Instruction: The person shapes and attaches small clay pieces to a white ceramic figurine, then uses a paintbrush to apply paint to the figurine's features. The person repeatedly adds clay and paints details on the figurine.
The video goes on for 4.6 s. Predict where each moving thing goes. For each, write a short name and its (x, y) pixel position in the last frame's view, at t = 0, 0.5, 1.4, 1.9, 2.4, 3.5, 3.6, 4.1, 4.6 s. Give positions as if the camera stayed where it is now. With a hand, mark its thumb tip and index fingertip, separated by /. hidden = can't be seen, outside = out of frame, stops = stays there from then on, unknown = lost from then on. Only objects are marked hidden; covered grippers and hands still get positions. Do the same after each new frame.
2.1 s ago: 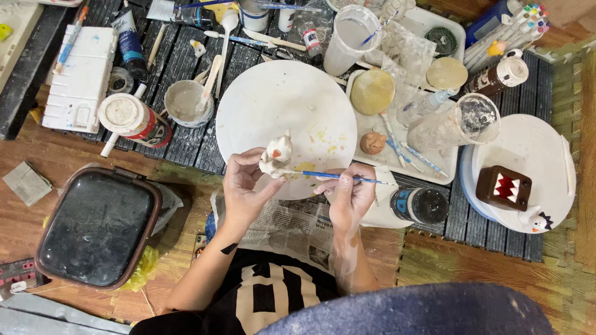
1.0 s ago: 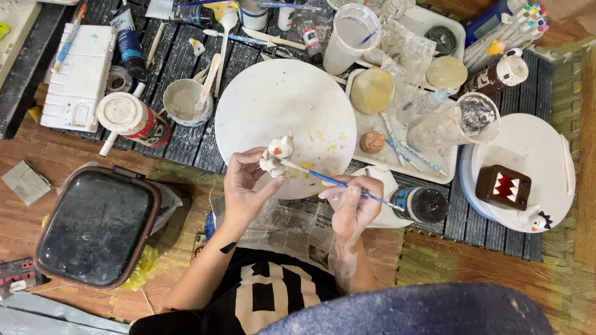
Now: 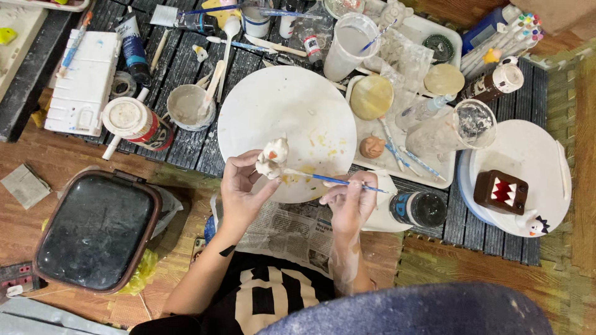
white figurine with orange detail: (273, 158) (274, 157) (274, 155) (274, 156) (264, 156) (247, 143) (252, 143) (261, 137) (260, 130)
thin blue paintbrush: (335, 181) (343, 189) (348, 181) (349, 174) (367, 170) (370, 176) (370, 177) (344, 114) (339, 120)
small white clay piece: hidden hidden hidden (313, 111) (313, 111) (313, 111) (313, 111) (313, 111) (306, 137)
left hand: (279, 180)/(256, 162) (280, 181)/(256, 163) (275, 177)/(260, 160) (280, 178)/(256, 161) (273, 174)/(247, 160) (256, 159)/(232, 141) (259, 159)/(238, 142) (273, 155)/(248, 136) (272, 149)/(247, 131)
right hand: (358, 181)/(353, 178) (353, 191)/(353, 186) (360, 181)/(359, 177) (365, 178)/(367, 175) (380, 173)/(376, 171) (344, 191)/(356, 193) (345, 190)/(356, 188) (326, 138)/(329, 122) (309, 146)/(329, 142)

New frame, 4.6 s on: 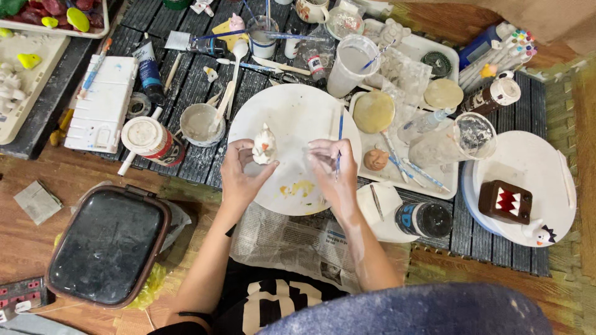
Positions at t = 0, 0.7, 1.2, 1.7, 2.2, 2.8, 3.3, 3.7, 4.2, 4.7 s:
white figurine with orange detail: (264, 145) (267, 148) (270, 150) (268, 150) (272, 150) (269, 148) (266, 155) (265, 162) stops
thin blue paintbrush: (340, 135) (316, 150) (320, 148) (318, 146) (322, 147) (320, 150) (337, 148) (339, 150) (303, 172) (335, 138)
small white clay piece: (308, 151) (279, 158) (281, 159) (280, 159) (284, 158) (281, 161) (303, 158) (301, 166) (273, 196) (240, 192)
left hand: (276, 163)/(252, 146) (276, 166)/(254, 146) (278, 169)/(258, 146) (278, 169)/(258, 146) (279, 170)/(259, 147) (278, 163)/(257, 144) (276, 171)/(255, 152) (270, 180)/(249, 153) (275, 202)/(273, 191) (250, 188)/(246, 185)
right hand: (311, 159)/(331, 156) (278, 162)/(296, 161) (279, 161)/(295, 158) (279, 162)/(296, 161) (281, 163)/(296, 158) (284, 161)/(301, 163) (306, 159)/(320, 158) (302, 169)/(319, 161) (282, 194)/(299, 191) (323, 159)/(327, 154)

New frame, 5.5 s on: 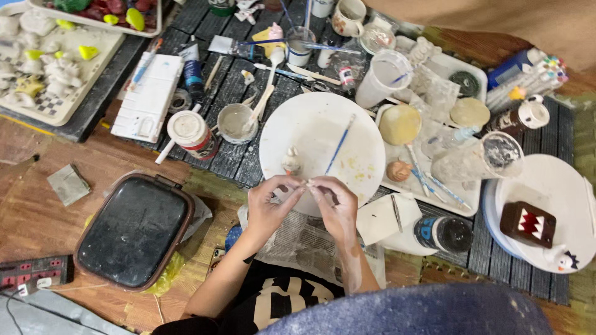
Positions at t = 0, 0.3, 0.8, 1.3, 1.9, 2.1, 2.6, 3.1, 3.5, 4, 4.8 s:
white figurine with orange detail: (291, 161) (291, 161) (291, 161) (291, 161) (293, 170) (294, 171) stops
small white clay piece: (306, 183) (328, 173) (335, 170) (343, 182) (319, 178) (308, 181) (308, 181) (317, 180) (304, 184) (290, 182) (290, 185)
left hand: (302, 189)/(299, 181) (277, 181)/(270, 173) (288, 189)/(280, 148) (291, 187)/(285, 149) (292, 193)/(286, 160) (293, 193)/(288, 161) (296, 194)/(287, 163) (293, 194)/(286, 165) (288, 191)/(279, 156) (289, 188)/(282, 159) (296, 196)/(285, 163)
right hand: (313, 190)/(314, 182) (332, 181)/(334, 178) (344, 179)/(342, 172) (349, 183)/(352, 181) (323, 184)/(326, 181) (310, 185)/(313, 180) (309, 186)/(313, 180) (317, 185)/(320, 175) (306, 191)/(310, 184) (297, 187)/(298, 180) (293, 190)/(303, 184)

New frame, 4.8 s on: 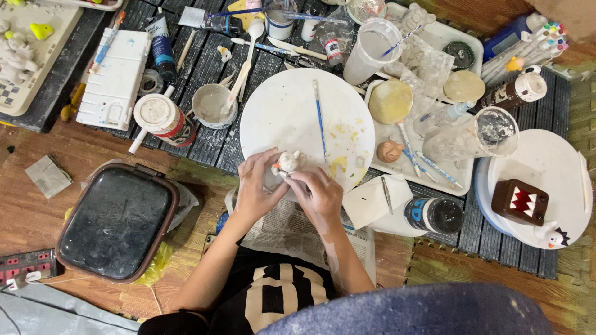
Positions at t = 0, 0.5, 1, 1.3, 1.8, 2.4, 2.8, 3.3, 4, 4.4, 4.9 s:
small white clay piece: (282, 173) (320, 170) (297, 176) (288, 172) (290, 174) (297, 180) (293, 179) (290, 177) stops
right hand: (286, 178)/(295, 172) (320, 172)/(327, 168) (296, 179)/(302, 173) (291, 174)/(295, 170) (295, 179)/(296, 173) (299, 183)/(304, 178) (296, 182)/(301, 178) (293, 180)/(295, 175) (298, 178)/(295, 175) (298, 179)/(292, 174) (299, 182)/(290, 175)

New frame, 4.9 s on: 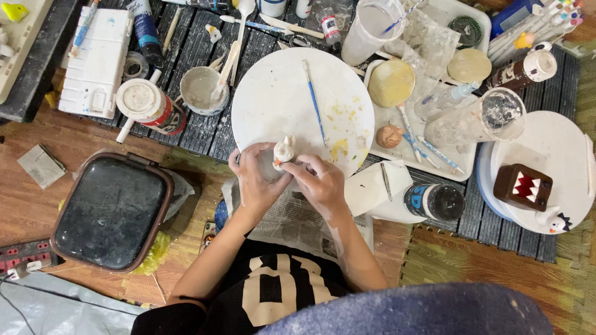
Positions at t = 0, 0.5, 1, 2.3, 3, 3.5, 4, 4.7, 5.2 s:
thin blue paintbrush: (315, 104) (315, 104) (315, 104) (315, 104) (329, 104) (277, 74) (233, 84) (240, 80) (237, 80)
small white clay piece: (282, 166) hidden hidden (289, 190) (258, 168) (227, 162) (224, 163) (208, 152) (211, 140)
left hand: (293, 171)/(267, 146) (282, 172)/(256, 147) (278, 176)/(262, 166) (286, 193)/(283, 187) (259, 173)/(256, 166) (227, 164)/(225, 160) (224, 167)/(221, 163) (208, 157)/(204, 153) (212, 145)/(209, 142)
right hand: (296, 169)/(286, 163) (327, 153)/(330, 145) (298, 159)/(305, 154) (289, 197)/(298, 190) (334, 112)/(342, 112) (297, 76)/(299, 73) (239, 75)/(238, 76) (265, 58)/(259, 68) (248, 64)/(244, 72)

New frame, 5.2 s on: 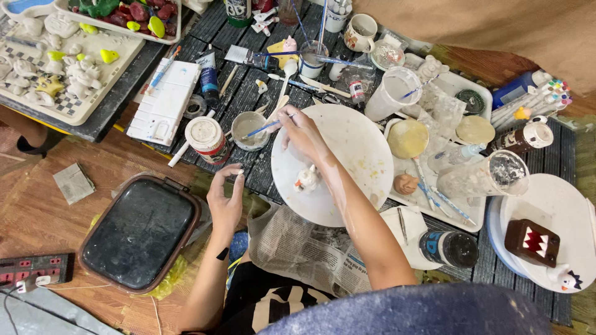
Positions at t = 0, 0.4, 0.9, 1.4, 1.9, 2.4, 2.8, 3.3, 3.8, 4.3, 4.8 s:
thin blue paintbrush: (272, 125) (272, 123) (304, 120) (300, 128) (299, 131) (301, 125) (302, 130) (310, 123) (301, 129) stops
small white clay piece: (240, 171) (239, 172) (245, 144) (252, 132) (253, 132) (250, 131) (255, 129) (257, 131) (258, 133) stops
left hand: (240, 176)/(238, 173) (239, 177)/(236, 174) (245, 150)/(247, 145) (251, 138)/(251, 135) (251, 138)/(250, 136) (250, 137)/(249, 134) (252, 137)/(248, 133) (253, 135)/(245, 138) (255, 142)/(252, 137) stops
right hand: (281, 114)/(276, 120) (292, 110)/(286, 116) (328, 115)/(322, 117) (327, 126)/(322, 127) (320, 131)/(316, 133) (323, 126)/(320, 126) (325, 131)/(320, 130) (330, 130)/(325, 129) (332, 123)/(324, 128) (332, 124)/(323, 128) (329, 128)/(322, 131)

